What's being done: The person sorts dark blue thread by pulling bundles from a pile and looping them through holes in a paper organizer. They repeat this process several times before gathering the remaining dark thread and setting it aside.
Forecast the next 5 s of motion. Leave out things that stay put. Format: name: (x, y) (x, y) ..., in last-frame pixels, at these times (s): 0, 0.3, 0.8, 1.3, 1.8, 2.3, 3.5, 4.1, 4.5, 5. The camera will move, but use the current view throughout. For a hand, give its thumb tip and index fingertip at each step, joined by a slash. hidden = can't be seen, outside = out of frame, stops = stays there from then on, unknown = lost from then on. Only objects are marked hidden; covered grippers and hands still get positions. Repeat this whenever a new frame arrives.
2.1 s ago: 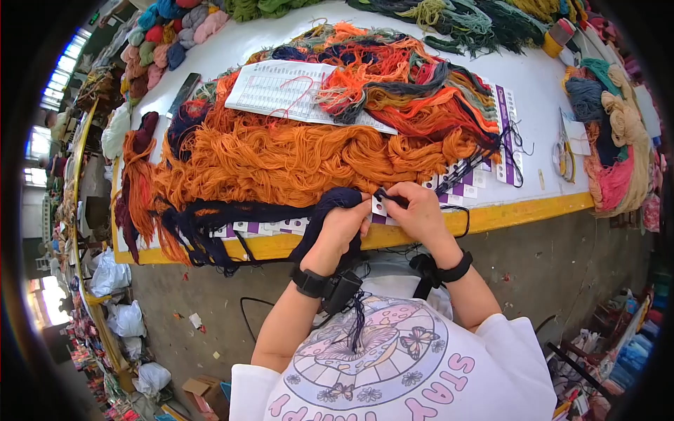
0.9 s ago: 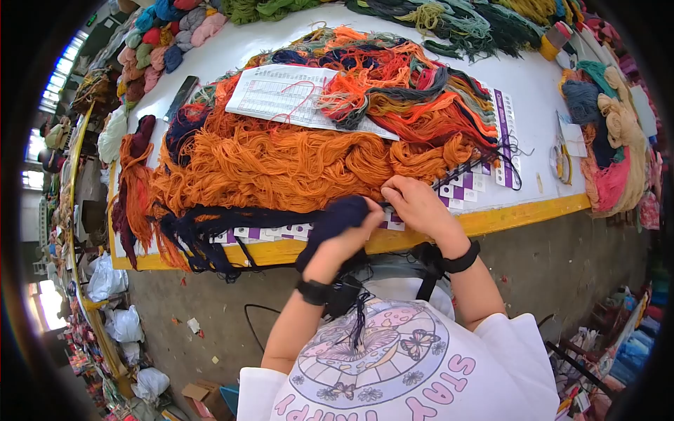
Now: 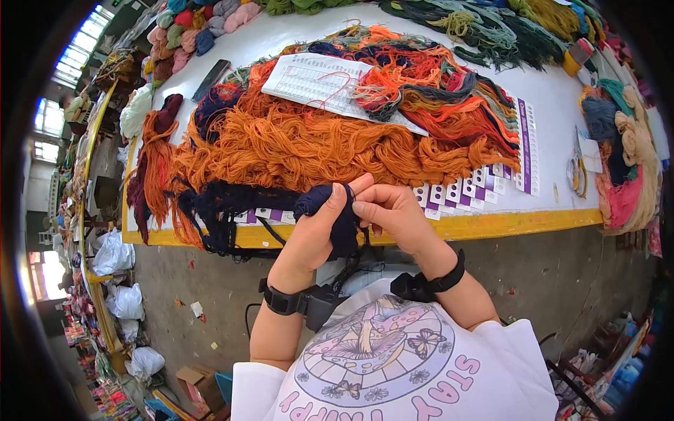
navy thread skein: (335, 214) (332, 219) (331, 219) (338, 220) (337, 218) (325, 214) (368, 203) (369, 200) (368, 198) (360, 191)
navy thread strand bundle: hidden (355, 210) (355, 194) (358, 191) (360, 187) (360, 188) (497, 205) stops
left hand: (333, 182)/(368, 186) (319, 180)/(362, 187) (337, 185)/(356, 185) (331, 181)/(356, 184) (323, 179)/(361, 185) (344, 190)/(359, 184) (421, 199)/(423, 197) (412, 195)/(410, 198) (419, 193)/(423, 198) (389, 180)/(397, 179)
right hand: (356, 206)/(352, 205) (368, 197)/(362, 202) (365, 200)/(362, 199) (360, 198)/(358, 201) (373, 186)/(364, 191) (369, 191)/(362, 196) (429, 201)/(421, 195) (435, 192)/(436, 190) (429, 197)/(429, 190) (427, 195)/(429, 189)

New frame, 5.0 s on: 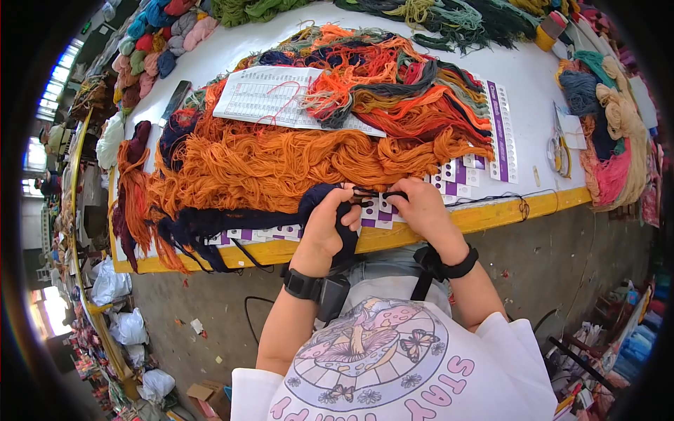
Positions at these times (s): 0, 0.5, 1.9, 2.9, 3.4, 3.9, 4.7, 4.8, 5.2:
navy thread skein: (318, 205) (333, 211) (284, 244) (288, 243) (287, 245) (283, 242) (344, 211) (350, 206) (348, 207)
navy thread strand bundle: hidden hidden (313, 221) (321, 212) (320, 209) (331, 220) (492, 198) stops
left hand: (347, 191)/(355, 188) (382, 204)/(376, 203) (278, 208)/(306, 204) (291, 210)/(310, 205) (295, 212)/(298, 211) (283, 216)/(293, 216) (404, 200)/(408, 204) (408, 198)/(411, 201) (396, 197)/(390, 196)
right hand: (391, 199)/(394, 192) (387, 181)/(394, 193) (326, 206)/(319, 212) (313, 220)/(309, 219) (319, 209)/(316, 215) (340, 203)/(335, 201) (417, 194)/(399, 197) (412, 198)/(400, 195) (416, 190)/(415, 185)

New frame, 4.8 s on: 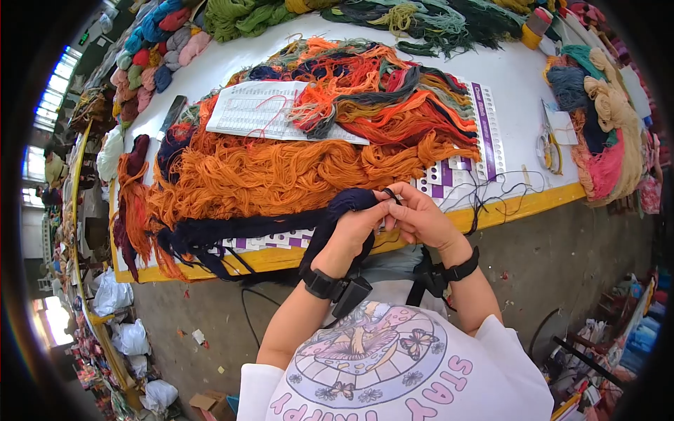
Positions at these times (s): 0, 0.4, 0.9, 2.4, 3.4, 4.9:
navy thread skein: (335, 213) (335, 214) (335, 210) (215, 261) (280, 244) (290, 242)
navy thread strand bundle: (474, 195) (473, 198) (475, 199) (330, 207) hidden hidden
left hand: (390, 203)/(394, 205) (381, 202)/(376, 202) (381, 198)/(385, 204) (183, 226)/(191, 224) (269, 204)/(299, 204) (292, 209)/(306, 204)
right hand: (393, 202)/(383, 200) (399, 194)/(400, 190) (395, 199)/(396, 195) (389, 180)/(394, 192) (313, 218)/(308, 219) (318, 211)/(316, 217)

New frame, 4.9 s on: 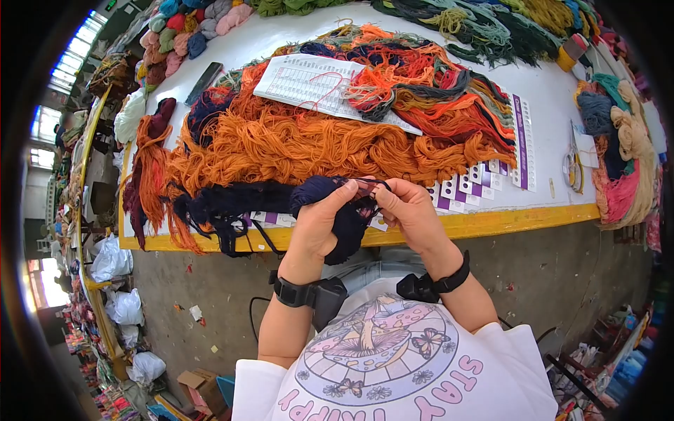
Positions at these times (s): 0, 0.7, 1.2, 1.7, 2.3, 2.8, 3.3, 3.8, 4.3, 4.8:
navy thread skein: (342, 219) (325, 225) (232, 262) (388, 205) (393, 201) (399, 197) (404, 186) (405, 194) (254, 236) (372, 198)
navy thread strand bundle: (373, 186) (400, 198) (580, 209) (526, 191) (531, 194) (530, 193) (531, 193) (540, 199) (398, 186) hidden
left hand: (351, 184)/(364, 182) (303, 177)/(313, 176) (165, 244)/(176, 255) (460, 188)/(458, 187) (444, 191)/(438, 191) (452, 182)/(454, 184) (433, 172)/(441, 171) (456, 187)/(453, 189) (221, 184)/(228, 180) (369, 154)/(394, 158)
right hand: (378, 189)/(372, 196) (434, 170)/(419, 164) (622, 224)/(619, 226) (471, 189)/(455, 186) (468, 183)/(466, 179) (464, 184)/(461, 177) (459, 187)/(459, 181) (455, 160)/(457, 172) (455, 167)/(454, 170) (389, 184)/(384, 186)

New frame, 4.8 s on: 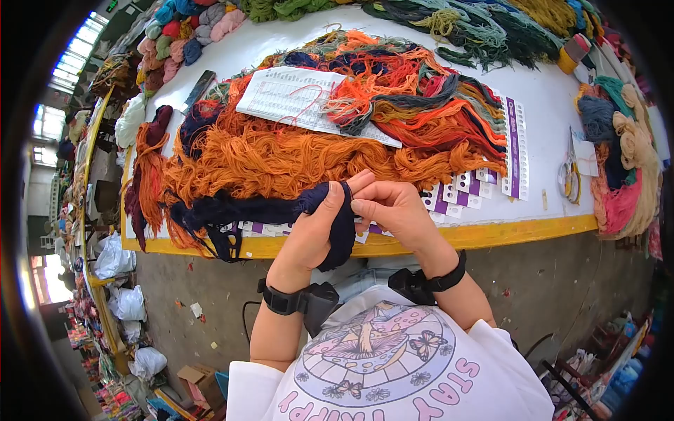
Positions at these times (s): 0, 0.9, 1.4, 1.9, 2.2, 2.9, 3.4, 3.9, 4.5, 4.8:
navy thread skein: (337, 219) (315, 221) (315, 222) (322, 223) (320, 223) (284, 218) (378, 203) (379, 203) (376, 202) (386, 191)
navy thread strand bundle: hidden (338, 190) (343, 191) (346, 198) (349, 196) (569, 188) (529, 158) stops
left hand: (330, 178)/(364, 176) (296, 173)/(347, 180) (304, 178)/(336, 189) (318, 184)/(349, 186) (329, 192)/(341, 187) (330, 192)/(332, 204) (448, 195)/(446, 193) (439, 195)/(435, 196) (429, 190)/(427, 192) (424, 177)/(427, 179)
right hand: (355, 204)/(351, 205) (342, 201)/(338, 200) (347, 194)/(342, 194) (339, 204)/(336, 203) (354, 202)/(350, 196) (540, 184)/(527, 178) (458, 193)/(456, 186) (462, 191)/(463, 187) (455, 197)/(456, 189) (453, 192)/(456, 189)

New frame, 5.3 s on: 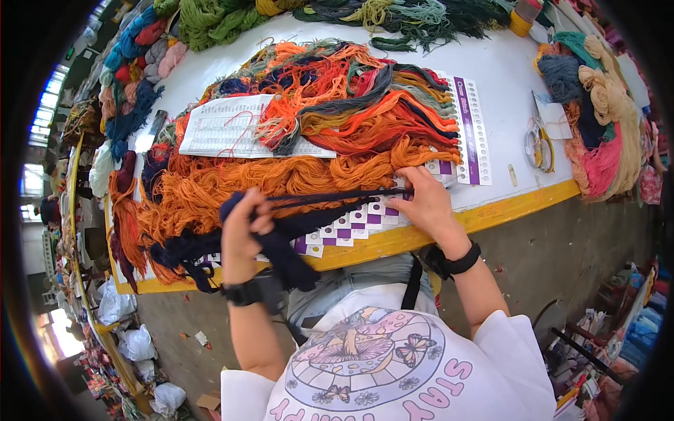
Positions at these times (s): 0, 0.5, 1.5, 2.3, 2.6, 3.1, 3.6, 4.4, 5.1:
navy thread skein: (269, 240) (260, 256) (259, 263) (266, 259) (267, 257) (230, 264) (225, 247) (348, 201) (345, 201)
navy thread strand bundle: hidden hidden (269, 234) (280, 228) (281, 227) (430, 204) (521, 199) (497, 201) (493, 202)
left hand: (257, 192)/(258, 200) (236, 220)/(279, 208) (250, 225)/(269, 223) (252, 221)/(278, 217) (257, 221)/(282, 214) (156, 259)/(156, 245) (267, 202)/(277, 201) (406, 180)/(397, 191) (399, 184)/(399, 192)
right hand: (391, 202)/(401, 176) (280, 245)/(276, 239) (277, 237)/(278, 237) (281, 236)/(279, 232) (281, 234)/(281, 233) (530, 186)/(530, 198) (475, 168)/(459, 167) (422, 176)/(422, 172) (415, 182)/(416, 177)

